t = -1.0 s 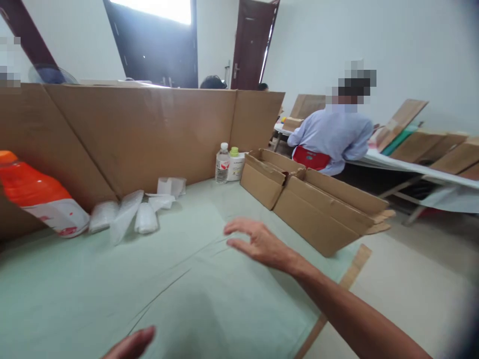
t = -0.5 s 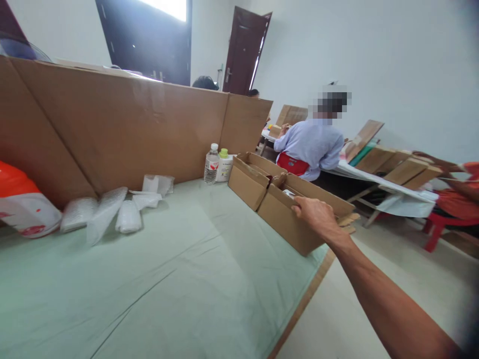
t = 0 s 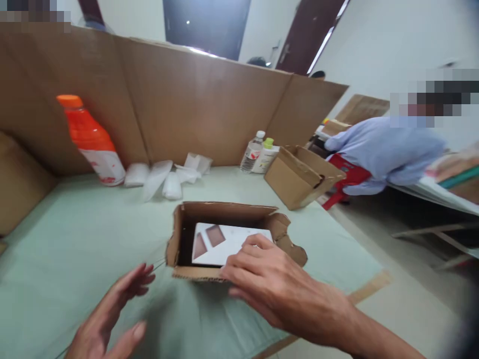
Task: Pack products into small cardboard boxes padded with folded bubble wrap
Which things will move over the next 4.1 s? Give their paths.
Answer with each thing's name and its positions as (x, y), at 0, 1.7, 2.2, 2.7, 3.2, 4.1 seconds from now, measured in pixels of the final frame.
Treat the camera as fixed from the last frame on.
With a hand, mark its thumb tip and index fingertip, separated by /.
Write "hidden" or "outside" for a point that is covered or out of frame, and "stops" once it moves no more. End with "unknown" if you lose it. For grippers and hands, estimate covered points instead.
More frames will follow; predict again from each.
cardboard box holding a white product carton: (228, 239) (144, 228) (129, 215) (122, 216) (112, 205) (123, 188)
bubble wrap sheet: (156, 179) (156, 179) (158, 169) (208, 209) (208, 207) (190, 231)
left hand: (140, 319)/(136, 272) (125, 265)/(120, 251) (114, 253)/(98, 245) (113, 254)/(93, 244) (105, 246)/(89, 243) (163, 280)/(169, 253)
right hand: (241, 282)/(235, 286) (196, 231)/(188, 233) (163, 176)/(155, 172) (221, 209)/(212, 205) (180, 216)/(171, 206) (203, 252)/(193, 252)

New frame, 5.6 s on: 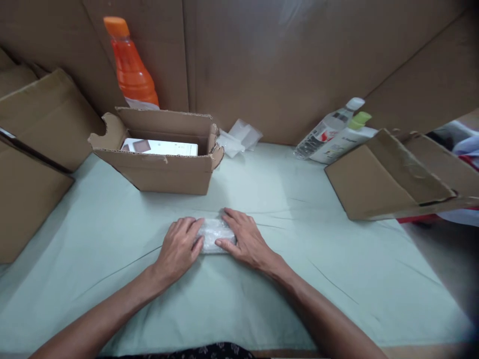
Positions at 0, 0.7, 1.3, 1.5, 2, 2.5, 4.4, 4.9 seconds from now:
cardboard box holding a white product carton: (162, 154) (162, 154) (162, 152) (165, 150) (163, 151) (165, 153) (135, 165) (104, 130)
bubble wrap sheet: (214, 235) (236, 196) (209, 144) (210, 142) (207, 148) (206, 153) (125, 191) hidden
left hand: (199, 235)/(204, 220) (180, 207)/(180, 181) (170, 157)/(179, 145) stops
right hand: (216, 241)/(219, 220) (246, 193)/(243, 181) (205, 136)/(203, 138) (202, 137)/(201, 136) (199, 153)/(195, 144) (204, 144)/(201, 150) (131, 207)/(138, 197) (114, 188)/(107, 174)

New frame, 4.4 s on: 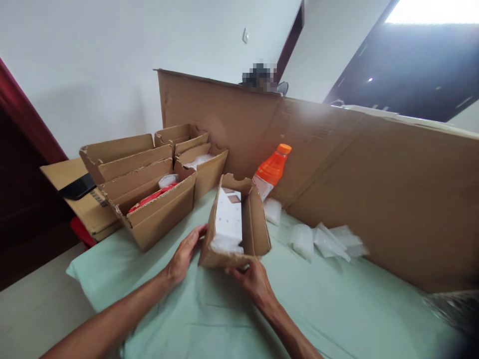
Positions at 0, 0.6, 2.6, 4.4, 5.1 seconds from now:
cardboard box holding a white product carton: (235, 223) (223, 186) stops
cardboard box holding snack bags: outside outside outside (274, 260) (273, 259)
long bubble wrap strip: (302, 240) (302, 240) (302, 240) (316, 248) (373, 326)
right hand: (228, 266)/(232, 257) (214, 235)/(214, 221) outside (315, 273)/(314, 251) (455, 356)/(439, 338)

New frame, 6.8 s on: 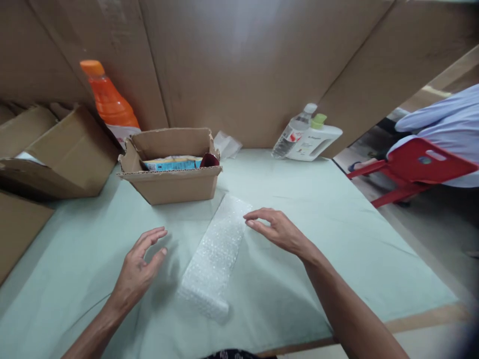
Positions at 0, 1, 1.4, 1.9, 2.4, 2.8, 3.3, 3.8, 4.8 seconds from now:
cardboard box holding snack bags: (172, 167) (172, 167) (172, 167) (172, 167) (172, 167) (172, 167) (172, 167) (172, 167) (183, 207)
long bubble wrap strip: (216, 254) (216, 262) (217, 256) (216, 258) (212, 274) (216, 288) (215, 279) (219, 269) (181, 210)
left hand: (164, 248)/(167, 235) (191, 315)/(203, 315) (201, 256)/(202, 235) (194, 283)/(202, 269) (196, 292)/(205, 272) (198, 299)/(211, 276) (194, 283)/(193, 250) (174, 230)/(177, 204) (136, 242)/(148, 235)
right hand: (246, 226)/(240, 226) (239, 248)/(231, 236) (237, 311)/(229, 305) (231, 291)/(224, 280) (231, 292)/(223, 279) (225, 295)/(217, 281) (225, 283)/(218, 272) (223, 268)/(220, 267) (181, 209)/(186, 210)

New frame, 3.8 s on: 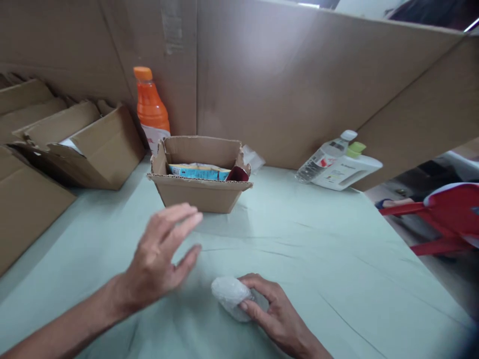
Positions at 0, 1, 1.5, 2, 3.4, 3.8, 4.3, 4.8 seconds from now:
cardboard box holding snack bags: (201, 176) (202, 217) (207, 216) (211, 211) (50, 218) stops
long bubble wrap strip: (234, 297) (199, 219) (199, 215) stops
small bubble wrap piece: hidden hidden hidden hidden (221, 174) (221, 174) (218, 177) (212, 178)
left hand: (193, 242)/(205, 215) (154, 250)/(169, 245) (138, 253)/(125, 220) (164, 265)/(151, 229) (127, 293)/(135, 274) (182, 196)/(178, 182) (213, 172)/(213, 165) (224, 173)/(224, 164)
right hand: (239, 297)/(234, 295) (200, 219)/(203, 221) (262, 235)/(263, 220) (232, 233)/(236, 231) (179, 193)/(183, 187) (222, 191)/(224, 184) (223, 189)/(227, 178) (229, 190)/(229, 174)

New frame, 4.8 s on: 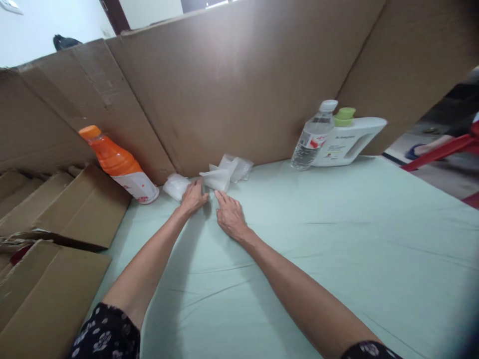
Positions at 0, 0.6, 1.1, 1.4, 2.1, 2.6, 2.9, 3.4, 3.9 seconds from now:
long bubble wrap strip: (162, 276) (162, 276) (162, 276) (162, 276) outside (163, 204) stops
folded bubble wrap pad: hidden hidden outside outside outside outside (15, 193) outside outside
crumpled bubble wrap sheet: hidden hidden hidden outside outside outside (25, 203) (55, 194) (36, 200)
left hand: (210, 193)/(208, 182) (204, 194)/(198, 183) outside outside outside unknown
right hand: (220, 210)/(215, 192) (219, 209)/(217, 193) (214, 204)/(215, 198) (113, 216)/(117, 211) outside (113, 174)/(115, 144) (53, 184)/(62, 165) (125, 171)/(129, 168) (37, 195)/(32, 190)

